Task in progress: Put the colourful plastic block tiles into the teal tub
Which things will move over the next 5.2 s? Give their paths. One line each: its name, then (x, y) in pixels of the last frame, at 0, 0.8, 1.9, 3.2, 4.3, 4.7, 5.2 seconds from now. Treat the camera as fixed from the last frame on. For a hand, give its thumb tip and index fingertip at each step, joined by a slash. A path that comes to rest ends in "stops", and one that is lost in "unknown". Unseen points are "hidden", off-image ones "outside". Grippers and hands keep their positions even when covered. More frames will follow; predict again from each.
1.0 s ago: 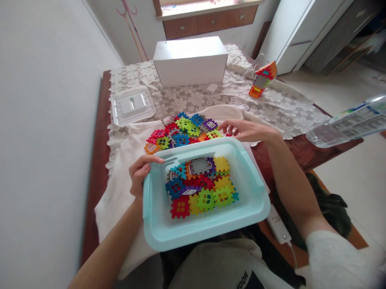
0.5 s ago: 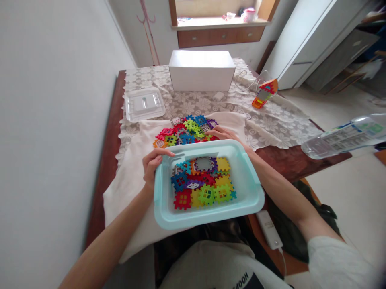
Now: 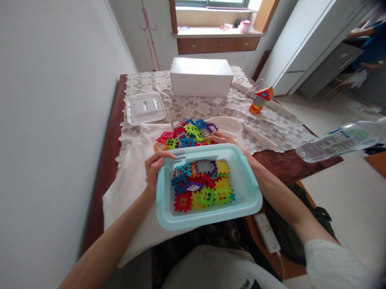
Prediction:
red and lime green tiles: (208, 142) (233, 134) (219, 180) stops
blue and purple tiles: (206, 126) (206, 126) (206, 126) (217, 131) (219, 169) stops
right hand: (216, 149)/(207, 143) (242, 143)/(232, 136) (211, 139)/(211, 135) (235, 131)/(223, 129) (231, 122)/(219, 126) (214, 144)/(214, 138) (213, 132)/(214, 127)

